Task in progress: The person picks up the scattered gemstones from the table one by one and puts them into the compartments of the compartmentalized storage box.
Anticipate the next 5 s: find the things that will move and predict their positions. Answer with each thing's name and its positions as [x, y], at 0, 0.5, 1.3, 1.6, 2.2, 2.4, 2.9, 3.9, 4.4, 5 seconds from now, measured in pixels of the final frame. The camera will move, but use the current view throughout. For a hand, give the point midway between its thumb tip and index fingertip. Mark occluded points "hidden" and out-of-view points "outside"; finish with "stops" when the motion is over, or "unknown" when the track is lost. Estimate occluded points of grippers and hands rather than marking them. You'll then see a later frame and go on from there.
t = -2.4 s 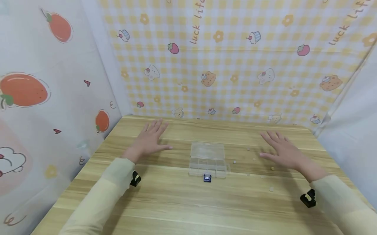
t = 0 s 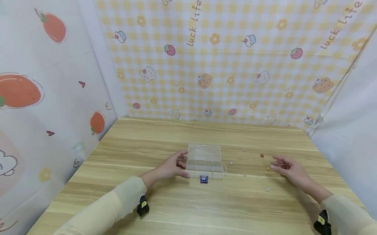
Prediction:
small yellow gemstone: [268, 168] [268, 168] [268, 168] [268, 168] [268, 168] [268, 168] [267, 167] [268, 163] [262, 156] [240, 153]
right hand: [272, 162] [268, 164] [267, 167] [267, 168] [266, 169] [266, 169] [266, 169] [267, 164] [261, 158] [238, 154]

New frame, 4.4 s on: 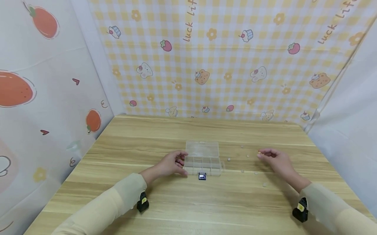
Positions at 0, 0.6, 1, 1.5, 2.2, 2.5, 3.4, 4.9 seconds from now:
small yellow gemstone: [259, 153] [238, 150] [221, 150] [205, 150] [193, 150] [190, 153] [189, 156] hidden
right hand: [258, 154] [236, 151] [219, 152] [203, 151] [190, 152] [187, 154] [186, 158] [201, 152]

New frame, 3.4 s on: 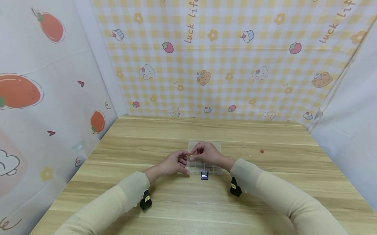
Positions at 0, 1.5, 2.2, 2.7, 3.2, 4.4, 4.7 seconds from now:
right hand: [188, 158] [203, 151] [230, 150] [253, 153] [268, 166] [266, 184] [266, 185]

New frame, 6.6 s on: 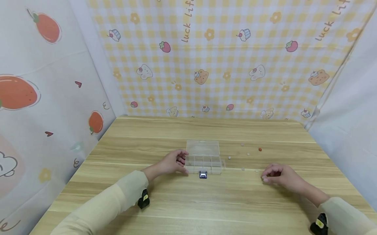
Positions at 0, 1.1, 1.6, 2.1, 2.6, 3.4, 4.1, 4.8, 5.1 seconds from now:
pale translucent gemstone: [263, 179] [246, 160] [229, 154] [214, 152] [202, 154] [198, 156] [197, 158] hidden hidden
right hand: [263, 180] [245, 162] [226, 155] [211, 153] [199, 155] [195, 158] [194, 160] [197, 157] [201, 155]

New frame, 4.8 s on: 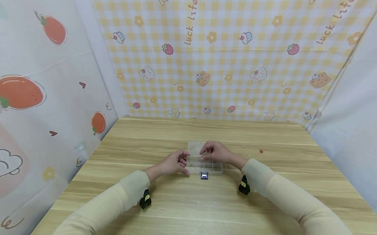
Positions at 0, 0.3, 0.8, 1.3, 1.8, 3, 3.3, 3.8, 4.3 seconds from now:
right hand: [198, 158] [202, 156] [214, 154] [227, 156] [247, 151] [260, 150] stops

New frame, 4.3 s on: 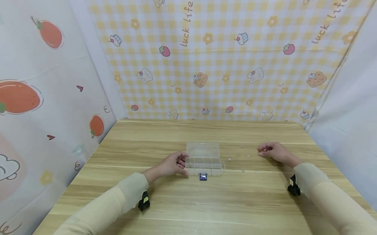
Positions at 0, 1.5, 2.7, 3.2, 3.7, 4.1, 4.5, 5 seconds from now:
small red gemstone: [260, 151] [257, 148] [229, 148] [217, 151] [210, 154] [208, 156] stops
right hand: [257, 152] [256, 149] [226, 150] [214, 153] [208, 156] [205, 159] stops

